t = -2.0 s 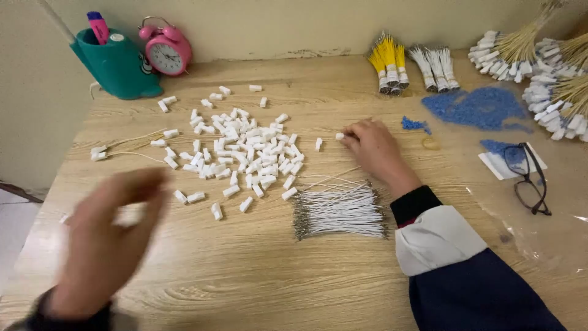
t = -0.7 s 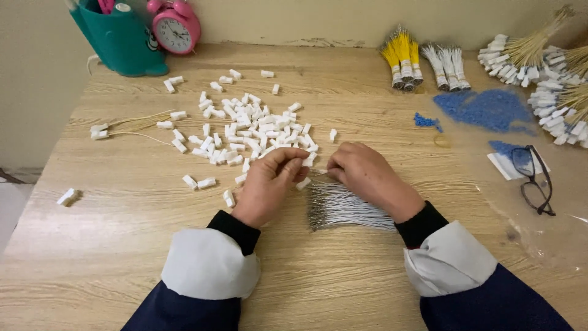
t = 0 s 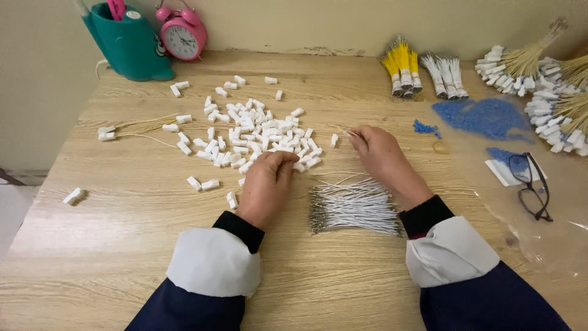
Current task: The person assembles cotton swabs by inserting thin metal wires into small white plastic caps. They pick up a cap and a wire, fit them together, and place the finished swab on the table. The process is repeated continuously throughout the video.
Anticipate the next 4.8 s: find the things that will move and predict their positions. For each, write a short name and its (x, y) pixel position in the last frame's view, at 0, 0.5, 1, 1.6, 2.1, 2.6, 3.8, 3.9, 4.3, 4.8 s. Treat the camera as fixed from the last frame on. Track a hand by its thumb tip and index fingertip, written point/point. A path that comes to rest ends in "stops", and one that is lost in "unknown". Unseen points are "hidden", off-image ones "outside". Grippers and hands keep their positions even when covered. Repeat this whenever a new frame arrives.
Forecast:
white plastic cap: (334, 140) (321, 143) hidden hidden hidden hidden hidden hidden hidden hidden
thin metal-tipped wire: (347, 131) hidden hidden (317, 147) (314, 153) (320, 143) (319, 148) stops
left hand: (289, 162)/(296, 159) (279, 155)/(288, 153) (259, 143)/(267, 138) (297, 153)/(298, 145) (298, 154)/(299, 151) (284, 154)/(290, 142) (286, 156)/(292, 145) stops
right hand: (353, 142)/(352, 139) (320, 158)/(319, 151) (292, 164)/(285, 156) (306, 156)/(304, 153) (302, 159)/(301, 154) (313, 146)/(310, 144) (315, 152)/(313, 149) (313, 151)/(312, 149) (314, 152)/(314, 156) (311, 156)/(312, 156)

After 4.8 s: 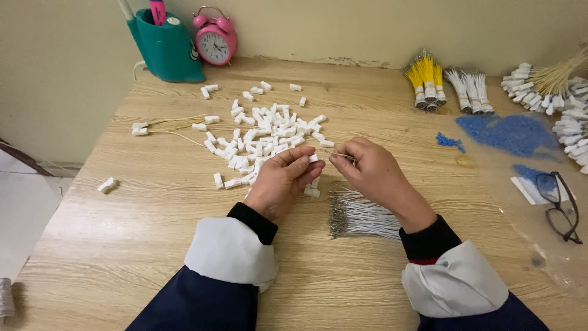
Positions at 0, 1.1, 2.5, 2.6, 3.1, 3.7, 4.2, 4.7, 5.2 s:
white plastic cap: (313, 158) (323, 170) (328, 174) (328, 173) (345, 143) (349, 149) stops
thin metal-tipped wire: (341, 155) (341, 169) (345, 175) (344, 174) (363, 143) hidden hidden hidden hidden
thin metal-tipped wire: hidden hidden hidden hidden hidden (368, 133) (367, 143) (359, 155) (367, 161)
left hand: (307, 160)/(313, 152) (317, 171)/(324, 164) (321, 169)/(324, 165) (321, 169)/(324, 165) (309, 143)/(310, 135) (318, 147)/(320, 142) (305, 172)/(304, 164) (335, 164)/(340, 151) (325, 168)/(333, 154)
right hand: (334, 160)/(334, 161) (335, 172)/(333, 165) (340, 174)/(338, 176) (340, 173)/(339, 176) (358, 144)/(359, 146) (365, 136)/(363, 132) (369, 148)/(363, 148) (359, 161)/(356, 157) (356, 164)/(355, 160)

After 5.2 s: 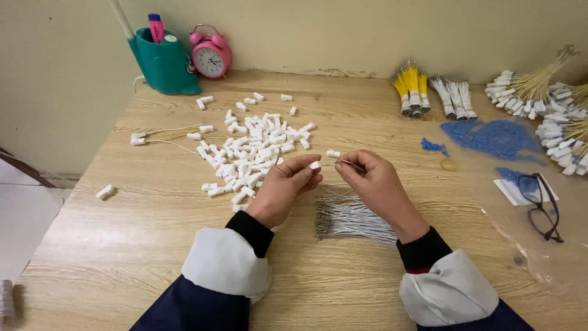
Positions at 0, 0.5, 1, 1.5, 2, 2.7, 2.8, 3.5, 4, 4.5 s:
thin metal-tipped wire: (348, 163) (346, 161) (343, 164) (341, 166) (340, 169) stops

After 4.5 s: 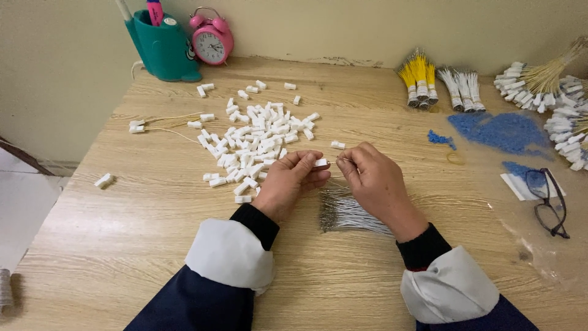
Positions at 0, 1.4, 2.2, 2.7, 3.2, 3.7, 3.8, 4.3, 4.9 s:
white plastic cap: (322, 162) (322, 166) (324, 166) (326, 173) (326, 174) (333, 158) (335, 151) stops
white plastic cap: (103, 180) (103, 180) (103, 180) (103, 180) hidden hidden hidden (313, 142) (311, 145)
thin metal-tipped wire: (342, 160) (339, 166) (342, 162) (342, 169) (342, 173) (351, 157) (353, 150) hidden hidden
left hand: (312, 153)/(320, 155) (315, 155)/(322, 157) (38, 248)/(8, 227) (70, 199)/(60, 178) (122, 170)/(130, 164) (265, 135)/(267, 118) (283, 132)/(285, 118) (310, 143)/(313, 131) (304, 142)/(306, 135)
right hand: (341, 160)/(340, 162) (334, 164)/(336, 169) (338, 167)/(338, 164) (337, 173)/(339, 171) (338, 173)/(338, 172) (346, 158)/(346, 156) (347, 152)/(348, 150) (344, 143)/(338, 136) (335, 149)/(333, 144)

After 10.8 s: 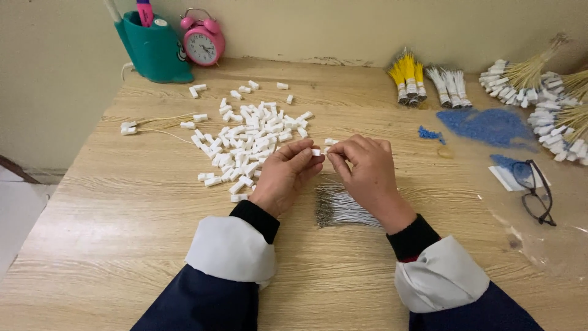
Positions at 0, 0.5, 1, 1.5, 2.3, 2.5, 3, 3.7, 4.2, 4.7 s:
white plastic cap: hidden hidden hidden (330, 164) (331, 152) (330, 147) stops
white plastic cap: (316, 153) (321, 153) (325, 152) (331, 149) (329, 142) stops
thin metal-tipped wire: (331, 153) (333, 154) (337, 154) (345, 150) hidden hidden hidden hidden (365, 145) hidden
small bunch of white wires: hidden hidden hidden hidden hidden hidden hidden hidden (342, 183) (345, 153)
left hand: (310, 150)/(311, 143) (315, 151)/(317, 144) (317, 150)/(318, 142) (303, 174)/(308, 160) (313, 173)/(315, 166) (315, 175)/(315, 170) (321, 163)/(319, 152) (305, 151)/(311, 143) stops
right hand: (331, 154)/(330, 152) (332, 154)/(330, 152) (333, 154)/(332, 154) (342, 159)/(341, 154) (347, 161)/(337, 160) (345, 158)/(336, 152) (330, 170)/(337, 171) (333, 170)/(339, 170) (341, 188)/(346, 185) (346, 159)/(352, 158)

